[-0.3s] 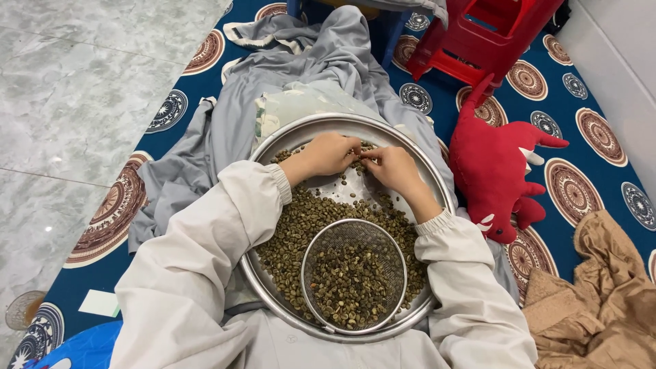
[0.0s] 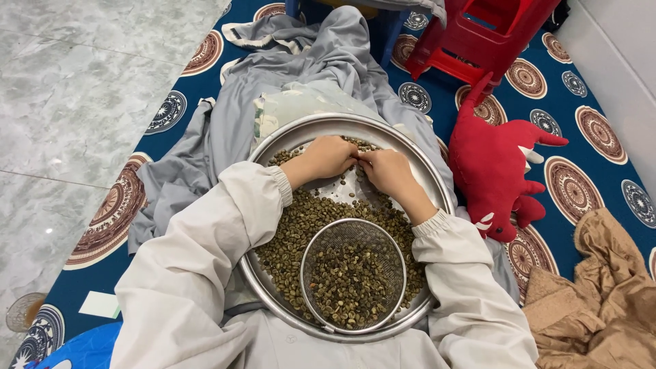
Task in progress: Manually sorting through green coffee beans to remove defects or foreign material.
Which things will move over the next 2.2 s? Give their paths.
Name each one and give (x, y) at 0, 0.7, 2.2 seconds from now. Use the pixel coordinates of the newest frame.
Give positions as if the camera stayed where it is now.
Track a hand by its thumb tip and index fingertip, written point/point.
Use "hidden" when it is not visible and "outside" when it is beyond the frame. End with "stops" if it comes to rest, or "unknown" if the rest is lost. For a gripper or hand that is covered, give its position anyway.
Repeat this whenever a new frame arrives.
left hand: (352, 161)/(351, 159) (354, 161)/(353, 158) (344, 142)/(339, 150)
right hand: (366, 163)/(362, 159) (378, 142)/(373, 142) (362, 169)/(359, 166)

